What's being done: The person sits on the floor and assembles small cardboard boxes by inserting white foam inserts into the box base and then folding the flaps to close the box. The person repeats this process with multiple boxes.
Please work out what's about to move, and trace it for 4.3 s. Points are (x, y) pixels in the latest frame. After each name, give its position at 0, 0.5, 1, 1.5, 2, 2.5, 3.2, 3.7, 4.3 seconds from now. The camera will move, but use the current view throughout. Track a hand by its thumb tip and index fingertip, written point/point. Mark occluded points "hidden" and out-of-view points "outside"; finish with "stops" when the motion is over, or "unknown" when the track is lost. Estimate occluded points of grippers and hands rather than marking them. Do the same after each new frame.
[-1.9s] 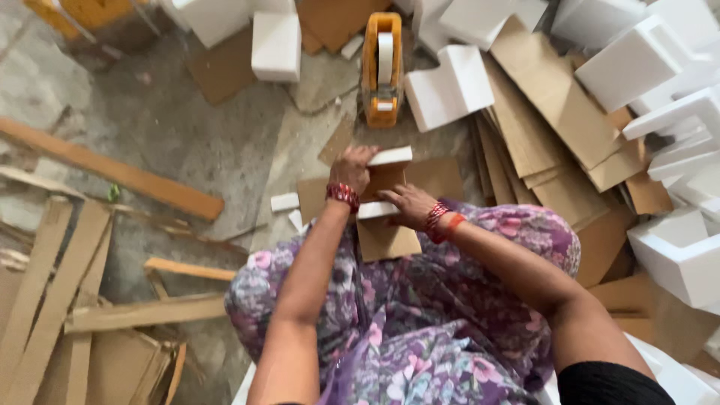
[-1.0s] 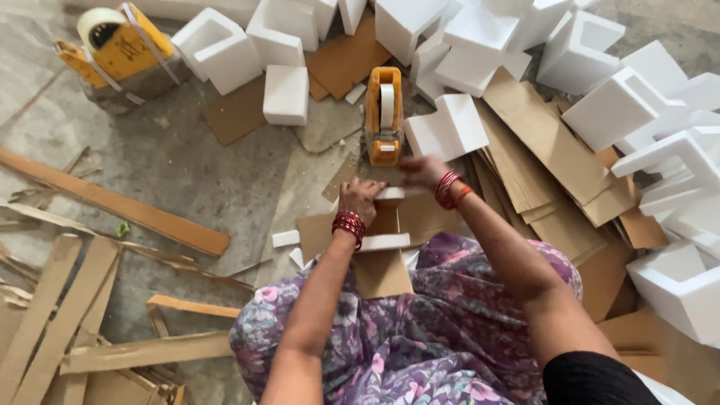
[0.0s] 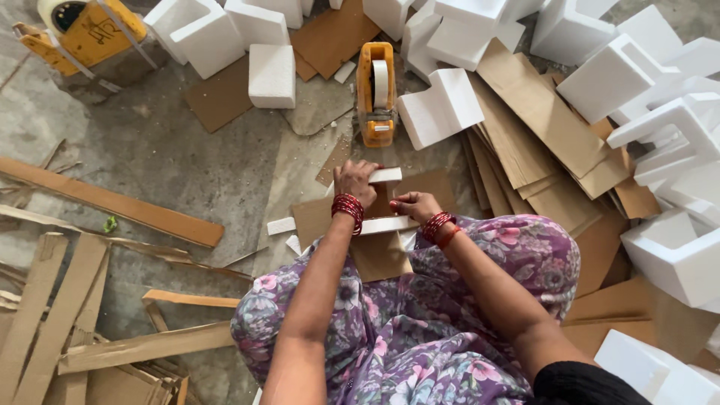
white foam insert lined and wrapped with cardboard: (379, 207) (378, 206) (383, 204) (379, 205) (380, 201) (369, 206) (398, 206) (399, 208) (395, 202)
left hand: (365, 188)/(379, 168) (366, 186)/(380, 168) (366, 184)/(382, 165) (365, 181)/(380, 165) (371, 180)/(380, 164) (339, 186)/(345, 171) (383, 184)/(385, 164) (375, 185)/(390, 166) (379, 183)/(381, 163)
right hand: (394, 204)/(395, 203) (391, 185)/(399, 177) (392, 131)/(390, 142) (377, 150)/(377, 154) (399, 164)/(395, 165) (387, 186)/(380, 167) (391, 134)/(393, 140) (390, 199)/(391, 203) (389, 196)/(394, 188)

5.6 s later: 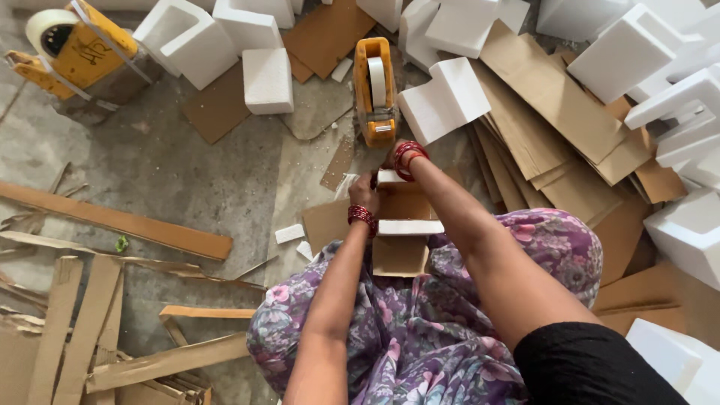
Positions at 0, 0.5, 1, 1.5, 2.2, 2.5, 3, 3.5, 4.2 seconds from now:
white foam insert lined and wrapped with cardboard: (405, 208) (406, 211) (405, 213) (406, 209) (388, 211) (382, 201) stops
left hand: (379, 182)/(376, 174) (394, 196)/(383, 168) (393, 198)/(384, 183) (372, 213)/(349, 209) (365, 204)/(375, 172) (356, 195)/(375, 163) (359, 188)/(370, 168) (366, 183)/(377, 166) (366, 185)/(377, 167)
right hand: (379, 171)/(393, 168) (387, 172)/(396, 172) (391, 164)/(397, 161) (418, 173)/(415, 166) (426, 180)/(427, 174) (391, 182)/(391, 148) (394, 179)/(388, 160) (387, 112)/(392, 118) (403, 199)/(404, 198)

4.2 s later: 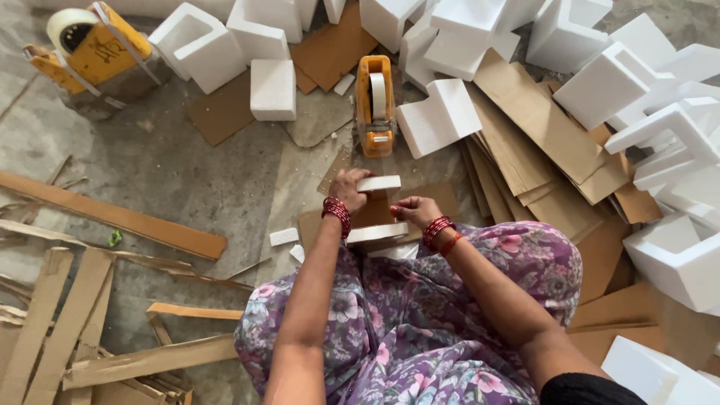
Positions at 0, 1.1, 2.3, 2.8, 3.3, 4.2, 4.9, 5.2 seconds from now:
white foam insert lined and wrapped with cardboard: (375, 210) (374, 212) (384, 222) (400, 210) (401, 217) (397, 215) (400, 216) (399, 221)
left hand: (359, 192)/(371, 175) (354, 195)/(372, 175) (373, 201)/(370, 183) (384, 189)/(386, 172) (377, 206)/(390, 183) (381, 206)/(381, 187) (383, 198)/(374, 184) (388, 205)/(374, 176)
right hand: (395, 208)/(396, 208) (385, 141)/(382, 148) (386, 123)/(391, 130) (394, 202)/(396, 210) (389, 211)/(388, 196) (377, 146)/(377, 154) (372, 184)/(387, 177) (381, 192)/(392, 183)

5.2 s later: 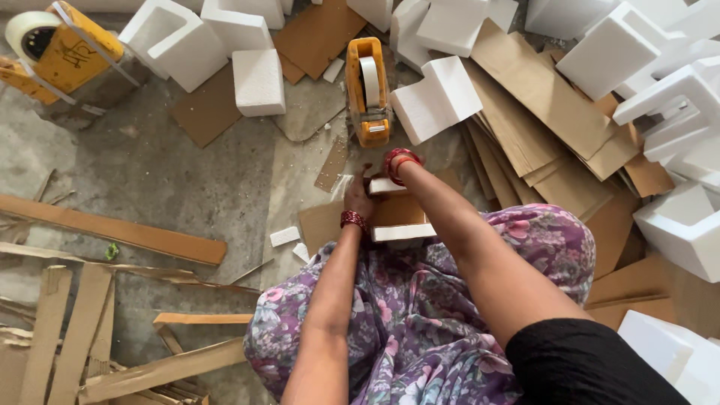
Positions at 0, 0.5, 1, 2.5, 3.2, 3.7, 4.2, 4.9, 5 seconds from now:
white U-shaped foam insert: (435, 99) (435, 99) (435, 99) (435, 99) (434, 184) (429, 185) (397, 195) stops
long tan cardboard strip: (371, 216) (371, 216) (371, 216) (397, 217) (368, 218) (361, 215) (374, 229) (413, 234) (415, 231)
left hand: (386, 196)/(370, 167) (385, 201)/(378, 181) (378, 194)/(369, 178) (329, 220)/(317, 205) (322, 208)/(305, 193) (318, 196)/(305, 182) (358, 193)/(355, 185) (381, 202)/(358, 182) (381, 201)/(358, 181)
right hand: (379, 181)/(389, 171) (370, 169)/(372, 165) (397, 183)/(402, 166) (496, 108)/(521, 75) (459, 177)/(468, 149) (450, 187)/(461, 153) (415, 200)/(429, 166) (465, 189)/(472, 187) (461, 192)/(469, 189)

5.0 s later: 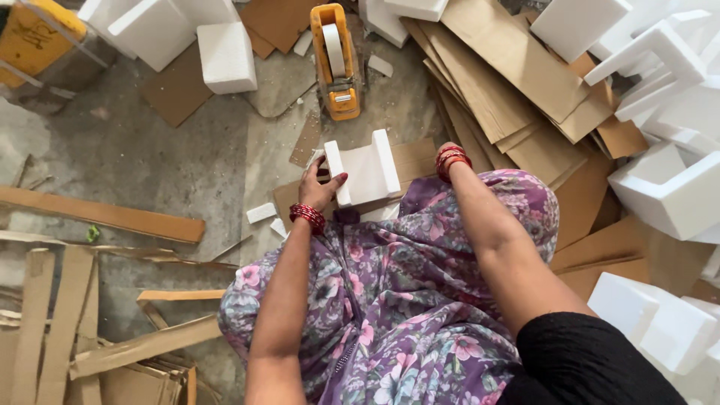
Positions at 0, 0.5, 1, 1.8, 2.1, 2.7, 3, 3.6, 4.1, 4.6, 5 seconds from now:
white U-shaped foam insert: (362, 170) (363, 165) (356, 173) (361, 189) (350, 189) (349, 186) (348, 188) (340, 180) stops
long tan cardboard strip: (363, 205) (369, 203) (345, 211) (365, 223) (357, 218) (359, 214) (360, 215) (355, 212) (356, 210) (360, 209) (363, 207)
stack of brown creased cardboard pieces: hidden hidden hidden hidden hidden hidden hidden (573, 296) (573, 296) (567, 294) (568, 324)
left hand: (345, 178)/(322, 158) (348, 175)/(321, 158) (335, 200)/(318, 183) (347, 235)/(347, 172) (340, 229)/(337, 172) (342, 223)/(338, 170) (339, 225)/(338, 171) (332, 222)/(334, 169) (334, 221)/(335, 171) (334, 222)/(335, 174) (340, 222)/(340, 172)
right hand: (433, 167)/(441, 164) (399, 138)/(395, 139) (379, 165)/(361, 137) (372, 159)/(339, 151) (354, 171)/(331, 142) (354, 165)/(344, 145) (357, 169)/(344, 143) (635, 247)/(638, 233) (582, 280)/(570, 243) (577, 306)/(567, 264) (596, 326)/(586, 310)

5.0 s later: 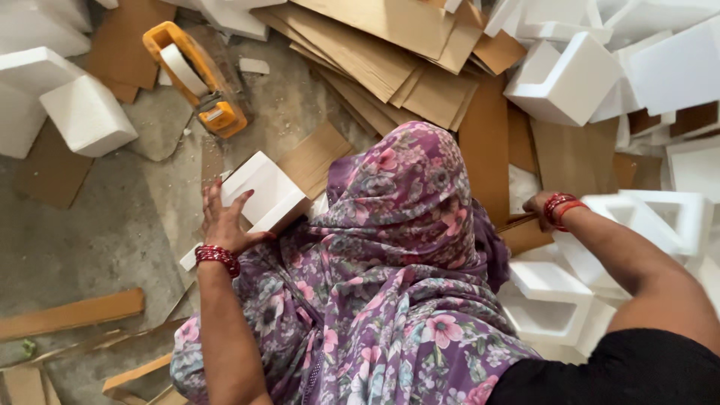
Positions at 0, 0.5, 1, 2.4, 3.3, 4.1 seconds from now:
white U-shaped foam insert: (262, 195) (264, 194) (268, 189) (270, 194) (263, 220) (286, 226)
long tan cardboard strip: (290, 214) (293, 214) (297, 209) (299, 216) hidden (311, 240)
stack of brown creased cardboard pieces: (523, 234) (457, 47) (427, 43) (427, 60) stops
brown creased cardboard piece: hidden hidden hidden (364, 58) (265, 174) (282, 182)
left hand: (273, 239)/(250, 191) (274, 238)/(253, 191) (279, 234)/(257, 187) (284, 236)/(260, 190) (283, 232)/(260, 192) (245, 204)/(232, 194)
right hand: (546, 225)/(533, 214) (472, 42)/(487, 3) (415, 79)/(429, 7) (361, 74)/(375, 12) (284, 170)/(277, 161) (294, 176)/(289, 177)

